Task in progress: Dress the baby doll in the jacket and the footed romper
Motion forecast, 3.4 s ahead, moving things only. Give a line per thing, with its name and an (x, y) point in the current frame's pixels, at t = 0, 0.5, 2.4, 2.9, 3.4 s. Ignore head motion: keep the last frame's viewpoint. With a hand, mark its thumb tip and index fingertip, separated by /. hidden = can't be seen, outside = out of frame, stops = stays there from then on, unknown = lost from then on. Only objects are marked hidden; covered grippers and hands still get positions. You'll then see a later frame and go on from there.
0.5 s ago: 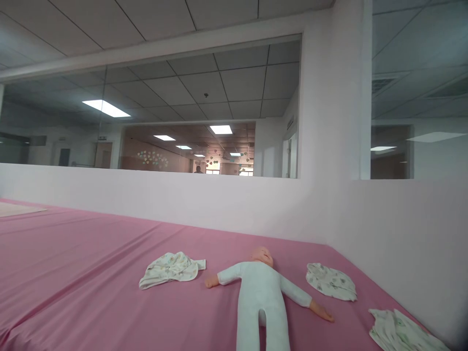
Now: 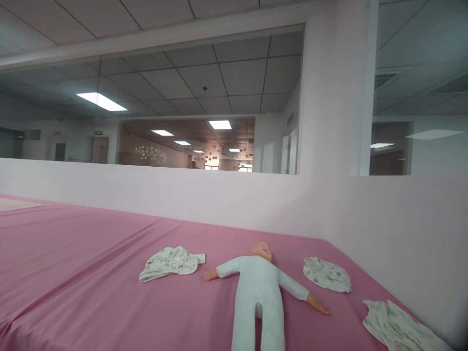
white printed baby jacket: (399, 330) (399, 330) (399, 330) outside (346, 272)
printed footed romper pants: hidden (245, 350) (176, 305) (162, 310) (139, 317)

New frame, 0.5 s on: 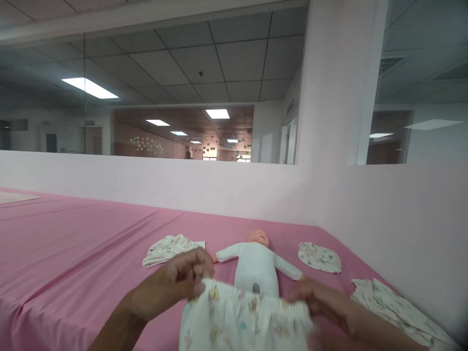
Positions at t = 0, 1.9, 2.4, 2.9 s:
white printed baby jacket: (391, 308) (391, 308) (411, 320) (341, 251)
printed footed romper pants: (245, 320) (179, 286) (166, 289) (146, 295)
left hand: (207, 286)/(206, 278) (179, 270)/(179, 260) unknown
right hand: (298, 307)/(291, 290) (316, 289)/(313, 286) (383, 307)/(385, 308) (334, 225)/(329, 228)

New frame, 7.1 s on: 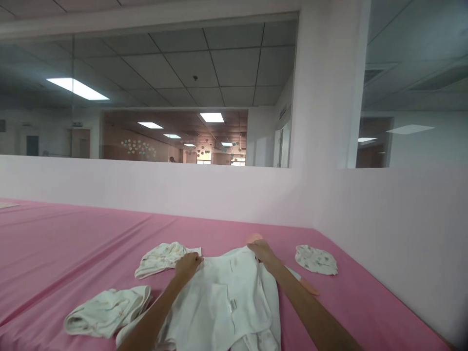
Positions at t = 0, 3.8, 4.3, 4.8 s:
white printed baby jacket: (223, 300) hidden (221, 293) (219, 291)

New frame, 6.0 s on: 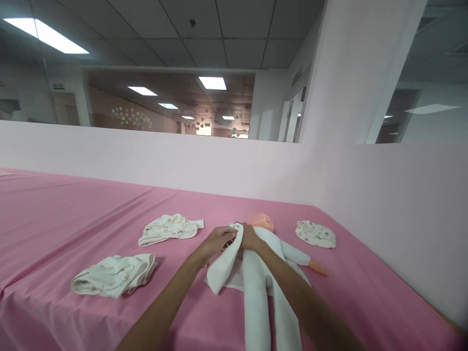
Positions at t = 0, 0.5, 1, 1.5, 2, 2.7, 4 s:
baby doll: (260, 261) (264, 263) (263, 264) (256, 259) (246, 261) (249, 263) hidden
white printed baby jacket: (226, 261) (225, 255) (229, 263) (286, 277) (284, 277) (287, 276) (290, 276)
left hand: (237, 232)/(239, 236) (188, 247)/(195, 239) (234, 237)/(236, 228) (297, 266)/(301, 254) (288, 265)/(291, 255) (306, 256)/(306, 246) unknown
right hand: (229, 235)/(232, 231) (245, 240)/(241, 237) unknown

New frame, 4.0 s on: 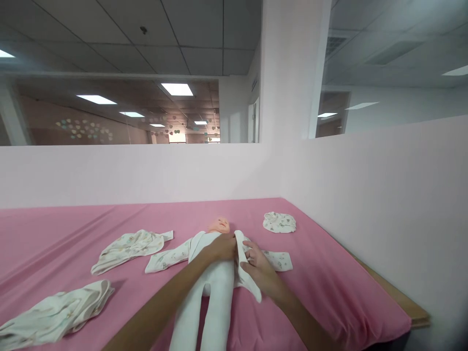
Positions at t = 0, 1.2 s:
white printed baby jacket: (245, 263) (229, 258)
right hand: (243, 262)/(241, 243) (219, 288)/(214, 273)

